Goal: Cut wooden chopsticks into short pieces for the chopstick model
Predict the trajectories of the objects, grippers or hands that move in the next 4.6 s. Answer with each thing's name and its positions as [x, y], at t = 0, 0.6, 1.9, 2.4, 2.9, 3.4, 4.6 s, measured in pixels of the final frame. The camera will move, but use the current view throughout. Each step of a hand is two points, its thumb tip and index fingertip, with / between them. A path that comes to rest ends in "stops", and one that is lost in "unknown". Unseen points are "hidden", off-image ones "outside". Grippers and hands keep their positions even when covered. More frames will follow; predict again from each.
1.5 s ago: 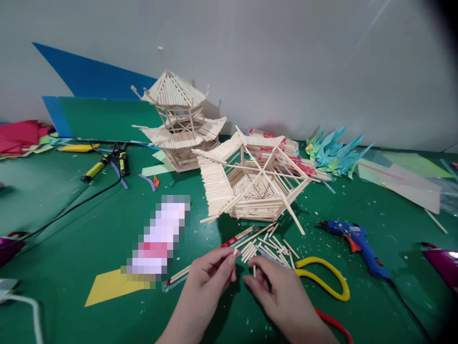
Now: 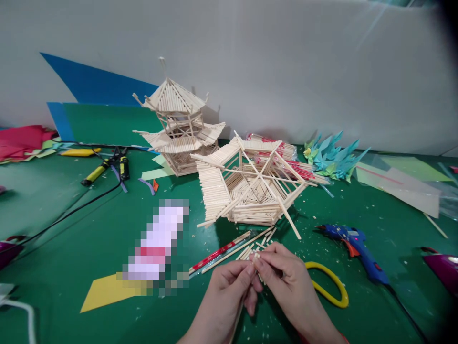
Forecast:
scissors with yellow and red handles: [311, 271] [311, 271] [311, 271] [311, 271] [311, 271] [291, 281] [295, 296]
long wooden chopstick: [242, 304] [244, 302] [253, 283] [238, 258] [235, 262] [238, 263] [244, 257]
short chopstick piece: [258, 258] [258, 259] [264, 263] [272, 266] [249, 287] stops
left hand: [262, 264]/[265, 284] [266, 268]/[267, 288] [264, 270]/[268, 285] [245, 264]/[247, 263] [241, 269]/[246, 263] [244, 269]/[248, 275] [249, 256]/[253, 276]
right hand: [257, 260]/[257, 285] [257, 262]/[256, 283] [264, 245]/[263, 260] [270, 249]/[268, 264] [274, 276]/[269, 270] [312, 286]/[305, 277] [303, 315]/[295, 290]

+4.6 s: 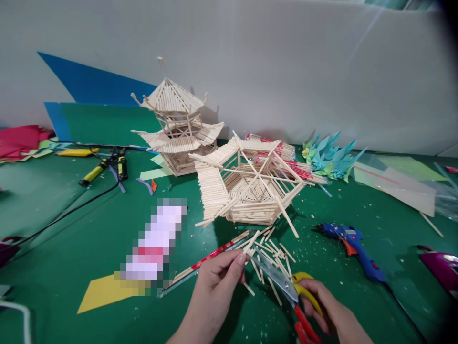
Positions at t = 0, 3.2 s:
long wooden chopstick: [242, 256] [263, 272]
left hand: [247, 255]/[251, 275] [261, 277]/[270, 295]
right hand: [301, 314]/[293, 288] [290, 317]/[281, 296]

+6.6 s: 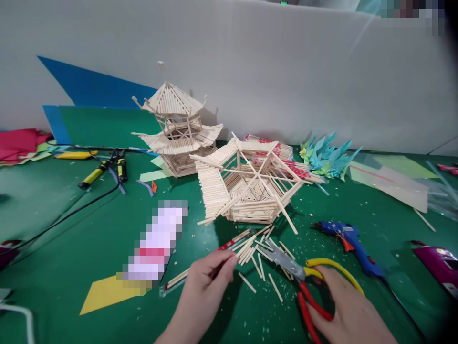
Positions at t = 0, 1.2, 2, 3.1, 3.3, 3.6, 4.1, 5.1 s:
scissors with yellow and red handles: [299, 273] [315, 268] stops
long wooden chopstick: [233, 258] hidden [252, 267] [254, 270] [257, 273] [253, 290] [256, 275] [227, 269]

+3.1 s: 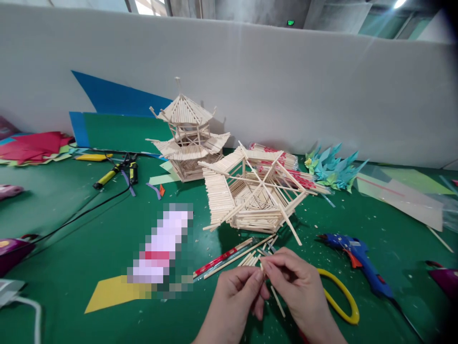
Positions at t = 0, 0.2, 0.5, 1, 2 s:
long wooden chopstick: [258, 279] [260, 283] [255, 300] [260, 284] [230, 276]
left hand: [268, 268]/[271, 297] [267, 273]/[270, 299] [265, 276]/[272, 288] [269, 279]/[273, 292] [237, 280]/[240, 289]
right hand: [265, 264]/[259, 269] [267, 258]/[265, 267] [266, 252]/[264, 260] [267, 251]/[266, 259] [253, 280]/[255, 290]

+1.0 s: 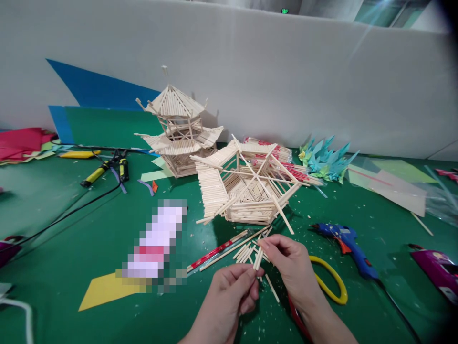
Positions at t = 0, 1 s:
long wooden chopstick: [253, 273] [224, 267]
left hand: [261, 268]/[266, 280] [231, 271]/[234, 280]
right hand: [260, 242]/[259, 249] [247, 270]/[250, 279]

